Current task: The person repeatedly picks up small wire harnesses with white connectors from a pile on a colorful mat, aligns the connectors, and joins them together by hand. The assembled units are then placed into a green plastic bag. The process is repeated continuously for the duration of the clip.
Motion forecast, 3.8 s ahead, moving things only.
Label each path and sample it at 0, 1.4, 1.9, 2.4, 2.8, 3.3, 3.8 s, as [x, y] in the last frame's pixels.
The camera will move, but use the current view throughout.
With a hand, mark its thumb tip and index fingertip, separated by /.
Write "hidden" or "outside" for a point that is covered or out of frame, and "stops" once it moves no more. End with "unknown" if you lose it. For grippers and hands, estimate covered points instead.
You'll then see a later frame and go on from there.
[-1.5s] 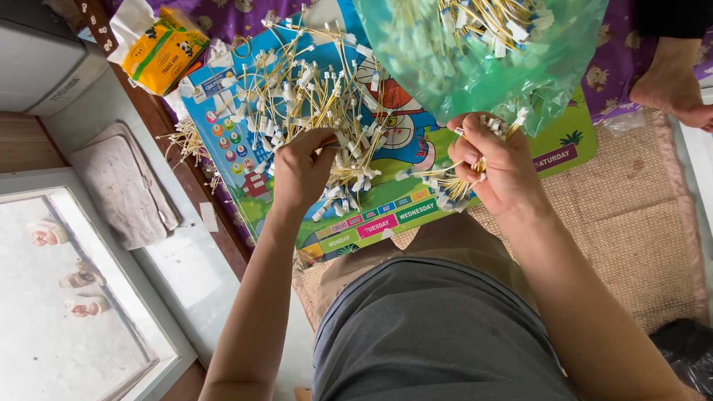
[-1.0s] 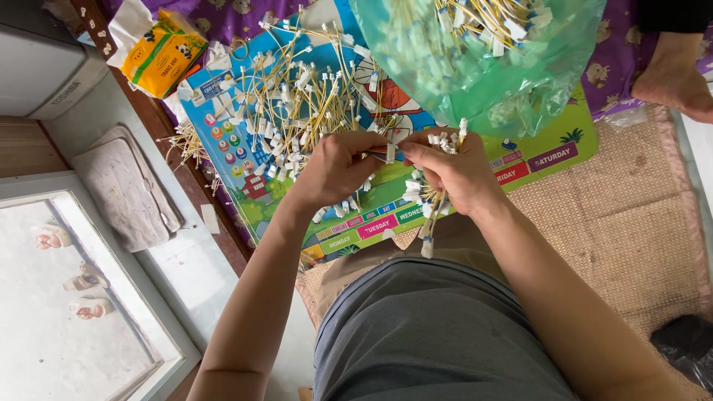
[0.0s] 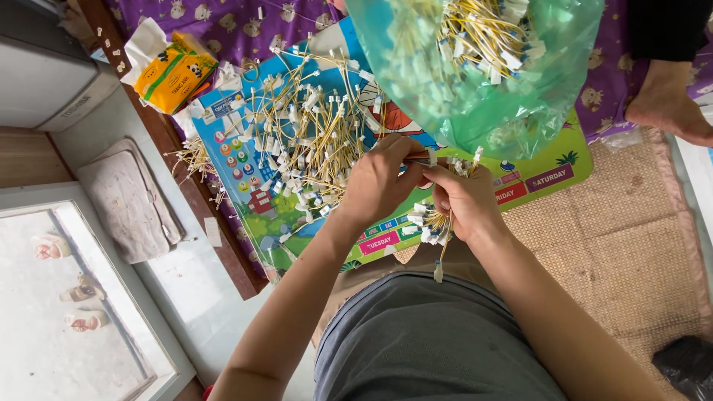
green plastic bag of wires: [479, 69] [479, 69] [479, 69] [479, 69] [479, 69] [476, 44] [462, 50]
multicolored wire harness with white connector: [421, 158] [398, 182] [405, 202] [392, 177] [399, 180] [399, 159] [400, 144]
thick bunch of yellow wires with white connectors: [446, 206] [449, 211] [448, 212] [456, 210] [450, 210] [542, 189] [605, 12]
left hand: [418, 165]/[422, 155] [406, 184]/[413, 169] [410, 183]/[416, 177] [403, 195]/[407, 169] [425, 181]/[431, 163] [454, 37]/[453, 28] [398, 155]/[391, 89]
right hand: [424, 168]/[425, 177] [421, 176]/[413, 180] [423, 179]/[418, 184] [423, 181]/[418, 184] [419, 175]/[412, 179] [531, 137]/[522, 141] outside

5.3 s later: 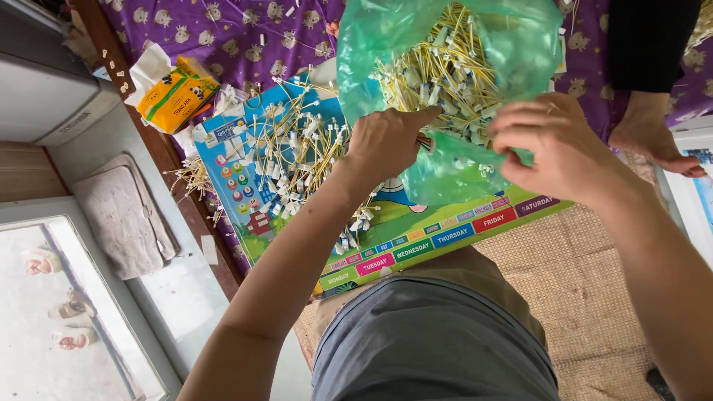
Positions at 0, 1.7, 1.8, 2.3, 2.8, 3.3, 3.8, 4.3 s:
green plastic bag of wires: [448, 89] hidden [474, 113] stops
multicolored wire harness with white connector: [424, 141] [336, 204] [339, 213] [367, 189] [387, 200] [413, 214] [397, 225] [404, 248]
small bunch of yellow wires with white connectors: hidden hidden hidden [388, 219] [401, 223] [428, 223] [421, 220] [427, 236]
left hand: [408, 133]/[437, 106] [332, 195]/[338, 195] [341, 198]/[345, 199] [367, 192]/[369, 190] [409, 179]/[411, 177] [413, 215]/[417, 206] [403, 226]/[412, 216] [405, 233]/[415, 229]

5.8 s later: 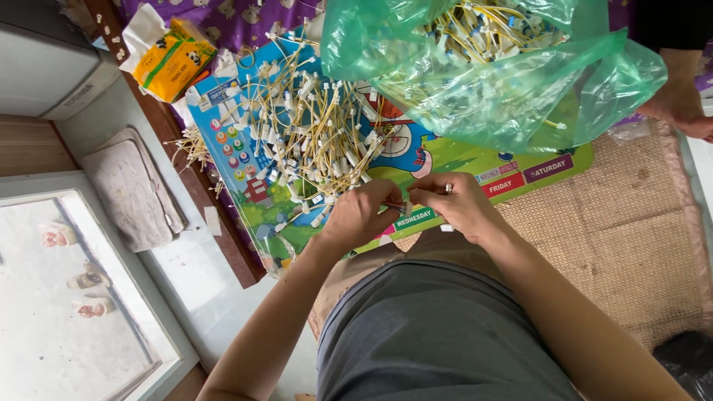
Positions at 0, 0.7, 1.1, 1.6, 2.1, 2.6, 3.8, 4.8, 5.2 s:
multicolored wire harness with white connector: [398, 206] [429, 143] [416, 164] [407, 195] [410, 196] [403, 196] [389, 154] [394, 158] [389, 166]
small bunch of yellow wires with white connectors: [447, 209] [462, 205] [448, 204] [457, 212] [458, 211] [454, 208] [453, 203] [426, 206] [440, 189]
left hand: [395, 204]/[395, 198] [429, 154]/[422, 149] [421, 169]/[428, 157] [410, 186]/[418, 178] [421, 214]/[427, 178] [406, 200]/[416, 185] [392, 159]/[394, 152] [396, 159]/[403, 149] [390, 166]/[399, 153]
right hand: [407, 190]/[408, 184] [437, 172]/[433, 171] [431, 170]/[424, 170] [424, 181]/[421, 184] [425, 184]/[419, 185] [420, 194]/[412, 192] [423, 180]/[422, 175] [411, 159]/[401, 157] [410, 167]/[404, 154]

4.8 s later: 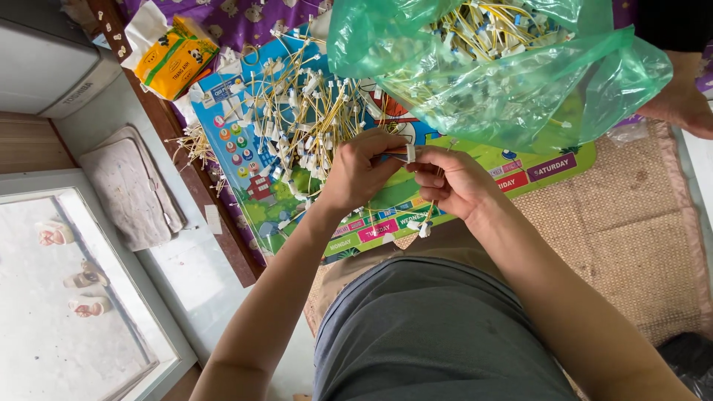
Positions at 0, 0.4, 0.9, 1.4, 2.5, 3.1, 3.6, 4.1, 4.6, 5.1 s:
multicolored wire harness with white connector: [401, 154] [396, 161] [398, 183] [400, 176] hidden [412, 159] [407, 161] [408, 172] [405, 169] [388, 149]
small bunch of yellow wires with white connectors: [431, 203] [446, 185] [442, 191] [450, 188] [434, 211] [455, 186] [457, 182] [459, 191] [467, 186] [479, 162]
left hand: [403, 154]/[410, 144] [397, 162]/[406, 148] [395, 171]/[409, 162] [404, 179]/[410, 165] [412, 157]/[412, 157] [415, 170]/[418, 161] [413, 171]/[419, 156] [411, 172]/[421, 160] [406, 178]/[418, 158] [402, 165]/[403, 145]
right hand: [416, 156]/[406, 154] [416, 163]/[410, 150] [413, 168]/[408, 170] [411, 175]/[407, 175] [427, 221]/[430, 209] [424, 165]/[423, 166] [427, 166]/[427, 154] [425, 171]/[423, 170] [429, 166]/[425, 164] [456, 145]/[452, 145]

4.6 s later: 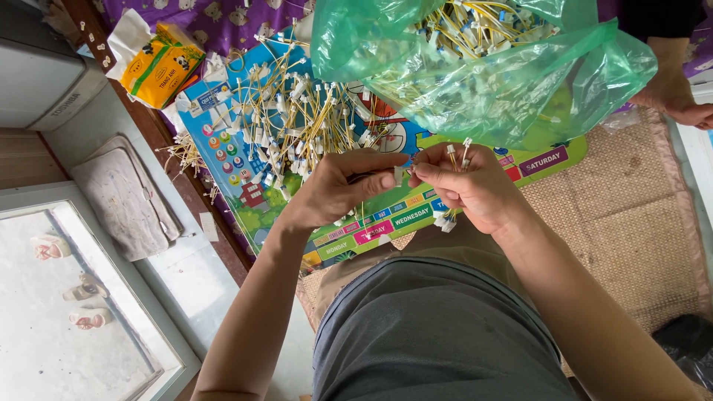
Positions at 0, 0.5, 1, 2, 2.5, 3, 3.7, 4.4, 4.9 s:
multicolored wire harness with white connector: [391, 174] [375, 153] [375, 146] [377, 135] [382, 131] [398, 158] [399, 165] [389, 165] [396, 176]
small bunch of yellow wires with white connectors: [455, 188] [466, 163] [445, 208] [410, 219] [437, 195] [443, 196] [450, 192] stops
left hand: [393, 183]/[404, 163] [390, 169]/[389, 149] [386, 138]/[390, 141] [384, 143]/[385, 134] [386, 143]/[389, 131] [395, 166]/[409, 150] [401, 169]/[411, 152] [396, 183]/[404, 152] [400, 177]/[405, 163]
right hand: [416, 170]/[412, 167] [442, 147]/[438, 147] [405, 198]/[412, 197] [396, 219]/[389, 212] [409, 175]/[403, 173] [418, 161]/[409, 154] [416, 160]/[412, 160] [414, 164]/[409, 161] [410, 173]/[405, 170]

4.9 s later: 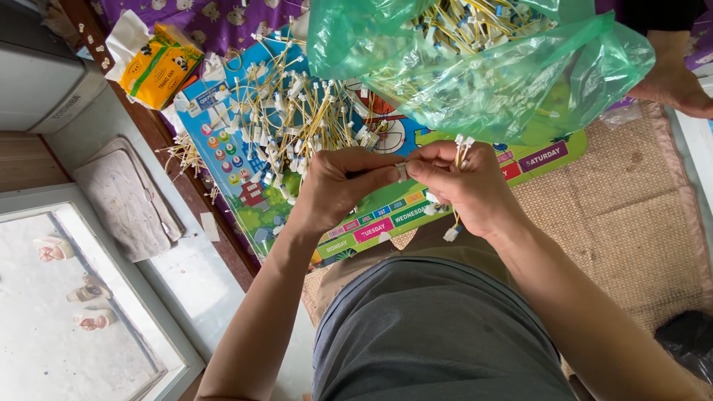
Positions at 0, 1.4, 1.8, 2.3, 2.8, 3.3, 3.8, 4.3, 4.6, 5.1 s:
multicolored wire harness with white connector: [397, 170] [399, 141] [414, 143] [405, 164] [402, 172] [401, 186] [404, 191] [315, 124] [337, 133] [393, 170]
left hand: [400, 172]/[405, 158] [392, 147]/[394, 145] [409, 150]/[408, 147] [410, 168]/[417, 157] [407, 177]/[415, 163] [408, 184]/[417, 174] [416, 196]/[423, 178] [321, 126]/[314, 119] [339, 135]/[346, 128] [392, 174]/[397, 170]
right hand: [410, 168]/[406, 165] [419, 177]/[424, 181] [427, 162]/[425, 166] [425, 166]/[414, 164] [427, 170]/[420, 175] [419, 176]/[416, 182] [413, 182]/[410, 189] [434, 155]/[438, 170] [445, 144]/[446, 143] [416, 175]/[416, 174]

